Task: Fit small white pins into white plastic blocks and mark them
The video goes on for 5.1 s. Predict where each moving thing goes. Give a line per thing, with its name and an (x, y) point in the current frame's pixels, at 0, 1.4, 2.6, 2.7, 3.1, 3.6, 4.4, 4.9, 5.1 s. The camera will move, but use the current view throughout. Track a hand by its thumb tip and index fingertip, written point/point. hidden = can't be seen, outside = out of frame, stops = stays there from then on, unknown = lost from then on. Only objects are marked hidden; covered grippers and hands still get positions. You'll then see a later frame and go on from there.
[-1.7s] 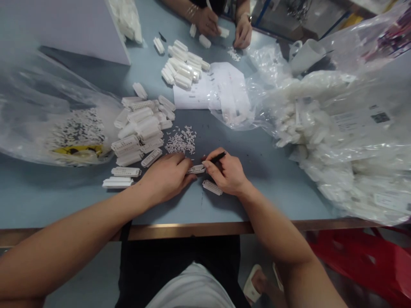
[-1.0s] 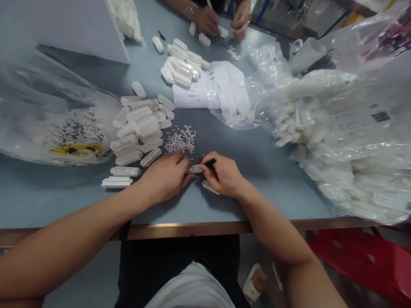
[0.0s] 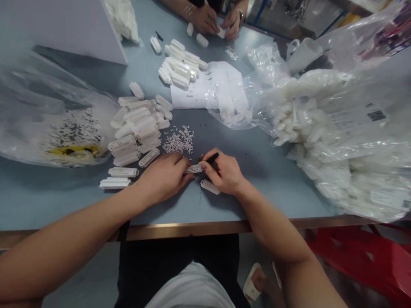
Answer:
black marking pen: (211, 158) (209, 160) (208, 160) (207, 160) (205, 163) (206, 163) (205, 163) (208, 164) (223, 154)
right hand: (202, 164)/(203, 164) (197, 165)/(198, 164) (195, 165)/(197, 164) (195, 165)/(196, 164) (194, 167)/(194, 168) (194, 167)/(195, 167) (193, 168)/(192, 168) (197, 166)/(198, 166) (211, 156)/(210, 155)

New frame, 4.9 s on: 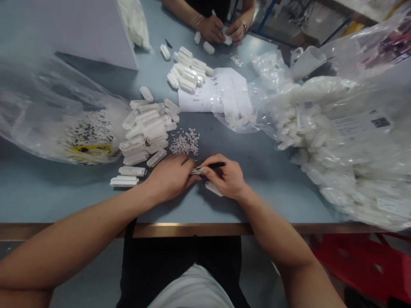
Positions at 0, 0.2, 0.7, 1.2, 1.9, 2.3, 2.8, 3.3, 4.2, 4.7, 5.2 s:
black marking pen: (215, 165) (231, 155) (228, 159) (222, 144) hidden hidden hidden (226, 149) stops
white plastic block: (214, 189) (214, 189) (214, 189) (214, 189) (217, 188) (204, 176) (202, 178) stops
left hand: (197, 175)/(191, 170) (197, 172)/(192, 166) (137, 119)/(127, 107) (134, 119)/(133, 106) (211, 193)/(220, 183) (202, 177)/(198, 173) (201, 184)/(198, 176) (199, 187)/(198, 172) (197, 183)/(192, 174) (200, 185)/(192, 175) (201, 184)/(191, 175)
right hand: (203, 167)/(204, 166) (217, 157)/(216, 156) (212, 157)/(212, 157) (220, 155)/(212, 149) (228, 153)/(218, 144) (226, 156)/(216, 147) (212, 159)/(209, 159) (218, 159)/(213, 158) (206, 172)/(200, 174) (203, 175)/(200, 179) (201, 176)/(200, 179)

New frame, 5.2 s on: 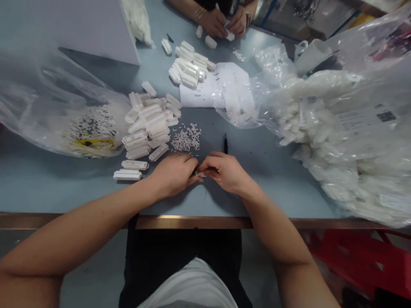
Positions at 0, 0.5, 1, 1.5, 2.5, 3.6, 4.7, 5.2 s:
right hand: (202, 171)/(201, 173) (209, 175)/(203, 175) (206, 157)/(199, 155) (201, 154)/(200, 156) (206, 164)/(202, 167) (203, 170)/(202, 172) (212, 169)/(200, 171) (214, 156)/(201, 155)

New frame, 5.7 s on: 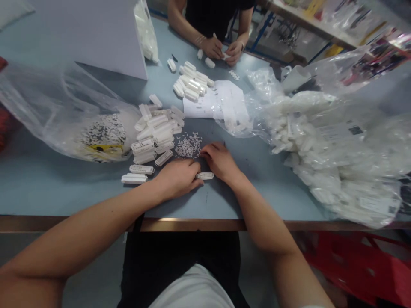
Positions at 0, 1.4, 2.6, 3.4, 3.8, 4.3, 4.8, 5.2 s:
right hand: (204, 153)/(201, 155) (216, 170)/(207, 170) (214, 170)/(209, 172) (212, 157)/(207, 157) (211, 155)/(208, 157) (219, 163)/(211, 162) (212, 173)/(211, 176) (211, 175)/(212, 177)

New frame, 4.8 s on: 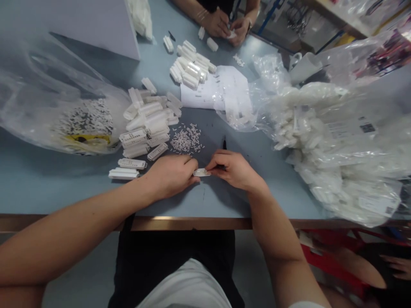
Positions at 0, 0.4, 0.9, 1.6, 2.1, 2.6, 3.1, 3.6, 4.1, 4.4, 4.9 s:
right hand: (210, 170)/(209, 173) (209, 172)/(210, 175) (208, 175)/(207, 173) (216, 167)/(203, 164) (208, 147)/(206, 150) (216, 159)/(212, 161) (211, 166)/(209, 171) (209, 167)/(205, 168) stops

